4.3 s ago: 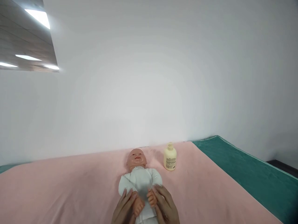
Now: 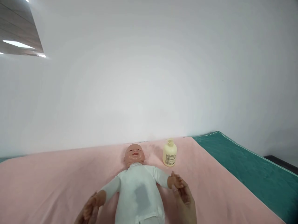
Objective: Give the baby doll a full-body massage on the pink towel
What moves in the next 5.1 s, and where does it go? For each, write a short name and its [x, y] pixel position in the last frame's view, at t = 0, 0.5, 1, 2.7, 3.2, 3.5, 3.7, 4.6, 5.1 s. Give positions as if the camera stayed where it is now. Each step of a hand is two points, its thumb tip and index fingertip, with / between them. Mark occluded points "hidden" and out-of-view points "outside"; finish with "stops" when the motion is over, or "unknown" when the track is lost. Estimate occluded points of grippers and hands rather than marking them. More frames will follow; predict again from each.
baby doll in white clothes: [139, 190] [139, 192] [138, 189] [139, 194] [139, 178] [138, 169] [138, 168] [138, 183] [138, 184]
right hand: [174, 183]/[173, 176] [184, 182]/[183, 175] [154, 204]/[150, 194] [187, 181]/[181, 176] [163, 156]/[157, 152] [154, 148]/[150, 151] [151, 150]/[151, 155] [153, 168]/[152, 162] [131, 153]/[130, 152]

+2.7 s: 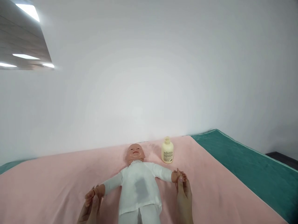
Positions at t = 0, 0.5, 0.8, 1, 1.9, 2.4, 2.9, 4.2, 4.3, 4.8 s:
baby doll in white clothes: [139, 186] [139, 173] [139, 166] [138, 166] [138, 177] [139, 178] [137, 170] [139, 175] [138, 176] [139, 178]
left hand: [97, 194]/[96, 191] [115, 159]/[116, 157] [124, 152]/[126, 162] [125, 153]/[126, 164] [122, 162]/[119, 159] unknown
right hand: [181, 174]/[177, 171] [160, 153]/[155, 150] [152, 146]/[149, 150] [150, 148]/[151, 153] [151, 163]/[150, 158] [132, 151]/[130, 151] [155, 152]/[151, 152] [153, 161]/[153, 157] [139, 154]/[140, 152] [132, 150]/[132, 150]

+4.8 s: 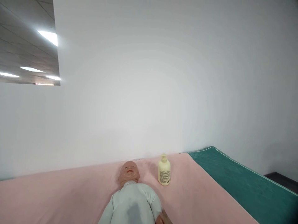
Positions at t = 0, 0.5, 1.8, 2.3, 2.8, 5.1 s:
baby doll in white clothes: [132, 203] [131, 194] [132, 202] [131, 204] [131, 196] [132, 206]
right hand: [127, 168]/[126, 169] [154, 170]/[150, 168] [140, 185]/[141, 178] [123, 170]/[123, 168] [148, 171]/[145, 169] [177, 189]/[175, 197]

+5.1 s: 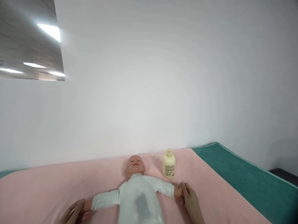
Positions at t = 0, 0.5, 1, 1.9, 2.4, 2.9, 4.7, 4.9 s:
right hand: [183, 183]/[181, 190] [179, 183]/[179, 180] [182, 182]/[179, 182] [183, 183]/[181, 182] [179, 183]/[182, 188] [183, 182]/[182, 181] [183, 181]/[184, 181] [181, 182]/[183, 184]

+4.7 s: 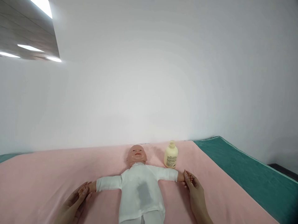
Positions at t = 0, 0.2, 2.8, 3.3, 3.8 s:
right hand: [185, 172]/[185, 171] [183, 173]/[184, 174] [185, 174]/[184, 172] [183, 175]/[181, 167] [152, 208]/[147, 202]

